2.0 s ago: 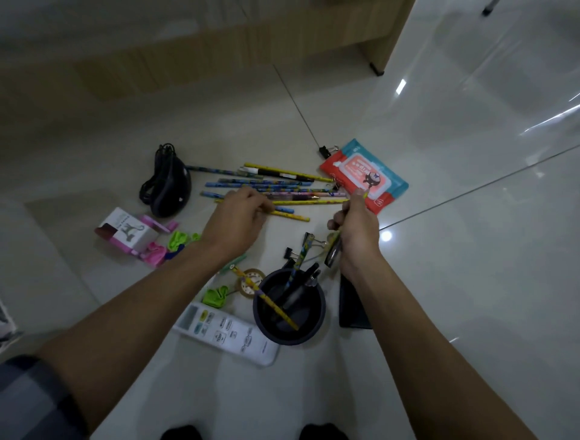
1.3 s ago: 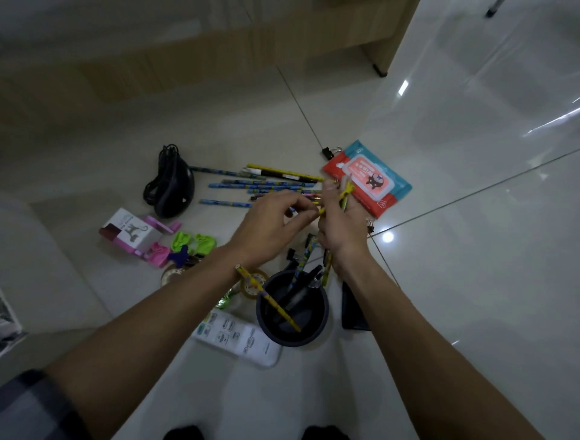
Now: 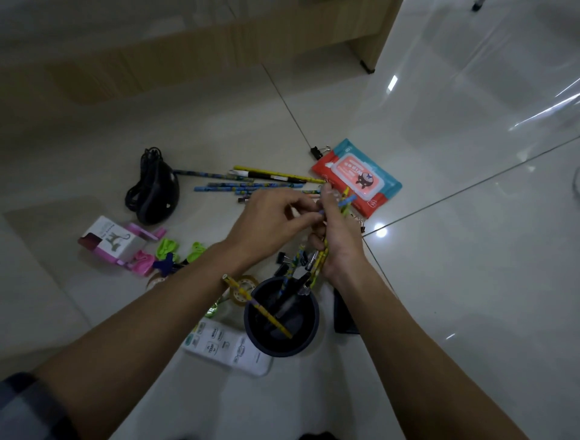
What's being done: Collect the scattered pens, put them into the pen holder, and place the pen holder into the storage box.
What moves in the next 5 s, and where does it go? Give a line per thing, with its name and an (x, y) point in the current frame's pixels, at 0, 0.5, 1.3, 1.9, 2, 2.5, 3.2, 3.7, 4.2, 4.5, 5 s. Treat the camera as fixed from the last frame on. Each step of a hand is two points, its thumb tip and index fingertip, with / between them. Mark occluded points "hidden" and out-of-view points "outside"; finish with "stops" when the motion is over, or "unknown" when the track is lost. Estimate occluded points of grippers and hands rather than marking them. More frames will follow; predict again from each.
gray capped pen: (311, 263) (308, 279) (295, 302) (268, 279) stops
yellow patterned pencil: (324, 249) (337, 248) (378, 224) hidden hidden hidden hidden hidden hidden hidden hidden
blue patterned pencil: (322, 211) (332, 252) (389, 194) (300, 275) stops
yellow patterned pencil: (298, 208) (304, 215) (384, 227) hidden hidden hidden hidden hidden hidden hidden hidden
black gel pen: (280, 205) (280, 205) (280, 205) (283, 215) (288, 210) (285, 194) (215, 183) (205, 190) (199, 193) (200, 190) hidden
pink patterned pencil: (293, 195) (293, 195) (293, 195) (293, 195) (293, 195) (293, 195) (225, 178) (212, 187) (204, 189) (210, 192) hidden
blue patterned pencil: (278, 192) (278, 192) (278, 192) (278, 192) (278, 192) (273, 193) (267, 196) (215, 180) (205, 195) (202, 186) (194, 192)
blue patterned pencil: (236, 189) (236, 189) (236, 189) (236, 189) (236, 189) (236, 189) (236, 189) (251, 183) (221, 187) (223, 201) (203, 191)
left hand: (322, 215)/(320, 213) (293, 220)/(285, 210) (256, 235)/(271, 240) (273, 216)/(277, 205) (277, 209)/(280, 204) (282, 204)/(278, 192) (227, 186)/(238, 202) (217, 192)/(231, 203) (226, 183)/(226, 203) (210, 184)/(227, 195) (217, 185)/(218, 202)
right hand: (325, 185)/(318, 203) (349, 191)/(347, 213) (363, 173)/(347, 224) (362, 184)/(351, 187) (348, 192)/(340, 195) (324, 203)/(324, 196) (288, 195)/(285, 192) (266, 187)/(263, 178) (248, 214)/(246, 213) (263, 188)/(263, 179) (255, 196)/(256, 194)

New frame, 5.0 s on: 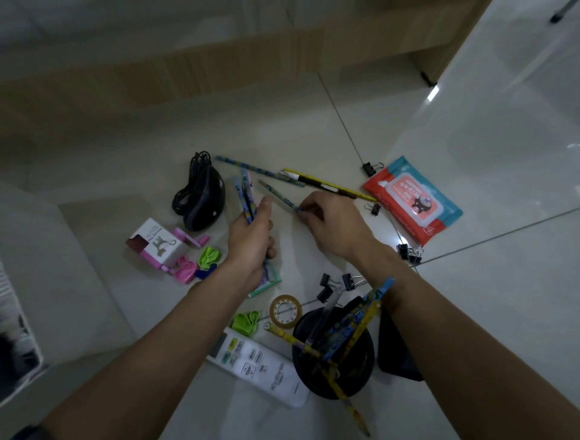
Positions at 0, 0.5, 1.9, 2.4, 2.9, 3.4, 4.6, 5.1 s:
pink patterned pencil: hidden hidden (496, 208) (366, 332) (346, 300) (346, 300) (346, 300) hidden
blue patterned pencil: (292, 205) (247, 209) hidden hidden hidden hidden hidden hidden
black and white pen: (318, 184) (318, 184) (318, 184) (318, 184) (318, 184) (337, 207) (515, 247) (368, 358)
yellow pencil: (331, 184) (331, 184) (331, 184) (331, 184) (331, 184) (341, 198) (575, 282) outside
left hand: (267, 197)/(265, 215) (264, 198)/(267, 211) (278, 202)/(301, 220) (302, 231)/(314, 243) (315, 223)/(327, 217) (335, 207)/(337, 201) (289, 193)/(315, 185) (333, 413)/(326, 295)
right hand: (303, 211)/(303, 208) (276, 183)/(279, 163) (455, 181)/(441, 247) (375, 260)/(375, 272) (434, 230)/(402, 234) (359, 236)/(350, 235) outside/(536, 206) (383, 304)/(385, 284)

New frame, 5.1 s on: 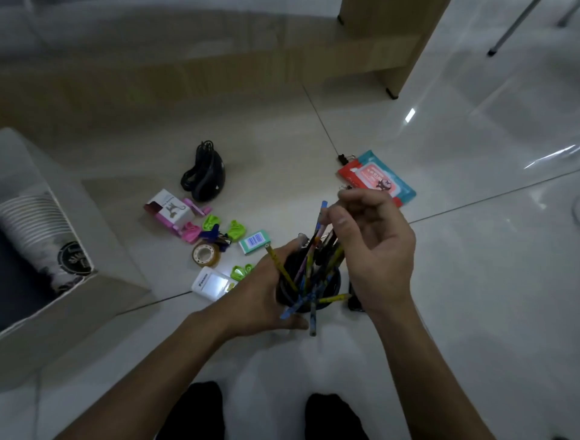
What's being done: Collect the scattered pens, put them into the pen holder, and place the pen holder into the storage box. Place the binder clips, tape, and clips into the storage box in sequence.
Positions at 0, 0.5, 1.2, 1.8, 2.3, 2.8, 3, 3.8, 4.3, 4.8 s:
black mesh pen holder: (308, 280) (318, 288) (317, 273) (241, 220) outside outside outside outside (6, 174) (24, 172)
black and white pen: (328, 243) (328, 228) hidden hidden hidden hidden hidden hidden hidden hidden
left hand: (309, 323)/(305, 236) (348, 276)/(333, 214) (337, 313)/(325, 229) (267, 247)/(237, 164) outside (22, 218)/outside (22, 217)/outside (19, 224)/(1, 209) (27, 225)/outside (89, 183)/(96, 186)
right hand: (337, 210)/(340, 200) (374, 248)/(342, 233) (310, 233)/(316, 206) (215, 258)/(229, 166) outside outside outside outside outside (151, 193)/(139, 185)

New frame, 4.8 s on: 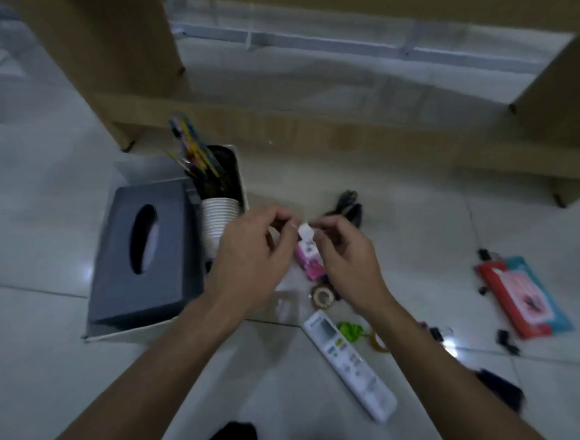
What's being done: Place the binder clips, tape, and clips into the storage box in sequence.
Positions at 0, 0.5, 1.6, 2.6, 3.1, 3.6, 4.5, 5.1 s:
black binder clip: hidden (432, 330) (426, 347) (383, 328) (397, 330) (439, 337) (438, 327) (430, 298)
black binder clip: hidden (431, 352) (431, 352) (427, 363) (397, 335) (435, 342) (437, 334) (429, 303)
black binder clip: hidden (447, 336) (447, 336) (447, 336) (438, 332) (436, 334) (435, 325) (426, 300)
black binder clip: (513, 348) (513, 348) (513, 348) (513, 348) (513, 348) (520, 345) (426, 335) (419, 306)
black binder clip: (503, 337) (503, 337) (503, 337) (503, 337) (503, 337) (503, 337) (501, 325) (424, 297)
small black binder clip: (483, 290) (483, 290) (483, 290) (483, 290) (483, 290) (483, 290) (483, 290) (419, 298)
left hand: (294, 220)/(297, 224) (407, 323)/(421, 326) (390, 324)/(404, 325) (384, 306)/(399, 318) (397, 308)/(416, 321) (443, 320)/(462, 330) (441, 308)/(459, 319) (432, 277)/(453, 286)
right hand: (319, 235)/(311, 224) (455, 364)/(451, 349) (410, 355)/(414, 337) (416, 364)/(415, 351) (437, 336)/(439, 318) (517, 343)/(527, 324) (486, 316)/(486, 311) (448, 263)/(446, 263)

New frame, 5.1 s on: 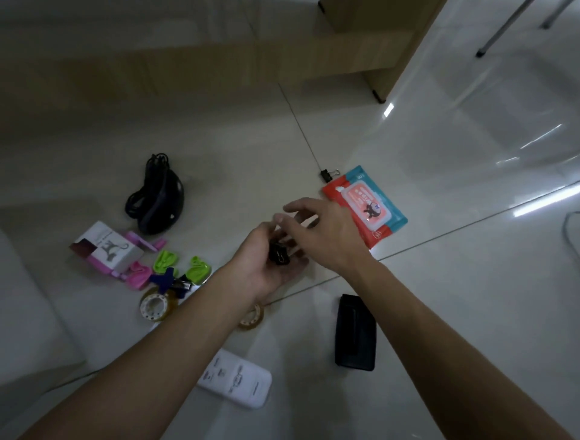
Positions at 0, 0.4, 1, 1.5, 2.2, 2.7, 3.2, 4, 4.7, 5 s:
black binder clip: (277, 251) (244, 239) (110, 300) (236, 328) (248, 314) outside hidden hidden hidden hidden
black binder clip: (280, 257) (245, 245) (111, 308) (241, 332) (254, 317) outside hidden hidden hidden hidden
black binder clip: (279, 253) (246, 241) (112, 303) (236, 331) (249, 315) outside hidden hidden hidden hidden
black binder clip: (281, 259) (247, 247) (109, 315) (241, 335) (252, 321) outside hidden hidden hidden hidden
black binder clip: (277, 249) (243, 238) (110, 296) (236, 323) (247, 310) outside hidden hidden hidden hidden
small black binder clip: (281, 249) (249, 238) (120, 293) (243, 318) (254, 302) outside hidden hidden hidden hidden
black binder clip: (326, 175) (309, 168) (96, 295) (229, 326) (241, 317) outside hidden hidden hidden hidden
small amber tape roll: hidden hidden hidden hidden hidden hidden hidden hidden (116, 324) (100, 365)
amber tape roll: (157, 306) (157, 306) (157, 306) (157, 306) (157, 306) (157, 306) (157, 306) (157, 306) (138, 308) (141, 308)
left hand: (279, 224)/(299, 227) (244, 216)/(260, 218) (111, 251)/(124, 267) (179, 307)/(206, 291) (178, 308)/(173, 287) outside outside outside/(2, 329) (102, 331)/(115, 316) (91, 348)/(111, 343)
right hand: (280, 207)/(286, 205) (312, 172)/(307, 166) (242, 247)/(229, 241) (228, 298)/(215, 300) (245, 277)/(240, 299) outside outside (96, 252)/(75, 256) (114, 341)/(114, 326) (128, 326)/(127, 305)

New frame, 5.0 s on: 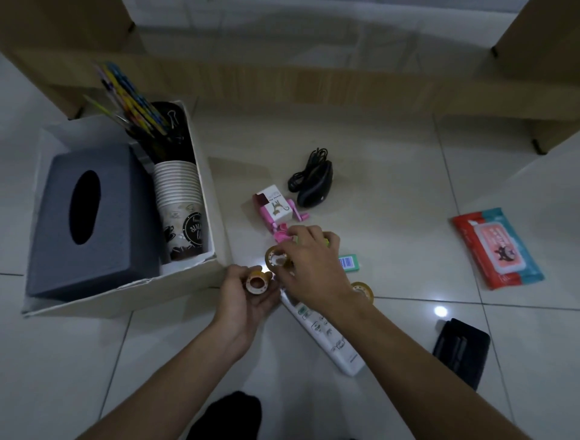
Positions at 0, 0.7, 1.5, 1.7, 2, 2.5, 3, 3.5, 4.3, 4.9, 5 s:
small amber tape roll: (257, 282) (276, 299) (333, 316) (313, 301) (228, 238) (212, 238) (202, 237) (202, 237) hidden hidden hidden
amber tape roll: (276, 259) (280, 294) (334, 311) (314, 296) (236, 233) (189, 228) (198, 231) stops
amber tape roll: (361, 292) (351, 297) (338, 304) (316, 291) (241, 227) (215, 226) (196, 226) stops
green plastic clip: (325, 247) (325, 247) (325, 247) (325, 247) (325, 247) (325, 247) (325, 247) (324, 249) (278, 239) (276, 248) (266, 254)
green plastic clip: (305, 239) (305, 239) (305, 239) (305, 239) (305, 239) (305, 239) (305, 239) (305, 239) (305, 239) (280, 240) (273, 247)
left hand: (252, 268)/(266, 271) (284, 268)/(295, 277) (336, 285)/(355, 288) (311, 274)/(332, 279) (199, 225)/(230, 239) (138, 258)/(150, 251) (159, 248)/(169, 239) (287, 280)/(301, 278) (280, 222)/(293, 228) (274, 221)/(294, 226) (268, 225)/(284, 230)
right hand: (277, 264)/(277, 250) (349, 287)/(350, 263) (322, 328)/(329, 281) (298, 312)/(300, 268) (209, 248)/(206, 213) (201, 232)/(189, 232) (192, 208)/(178, 210) (331, 244)/(322, 240) (312, 222)/(304, 212) (290, 219)/(284, 220) (299, 218)/(292, 213)

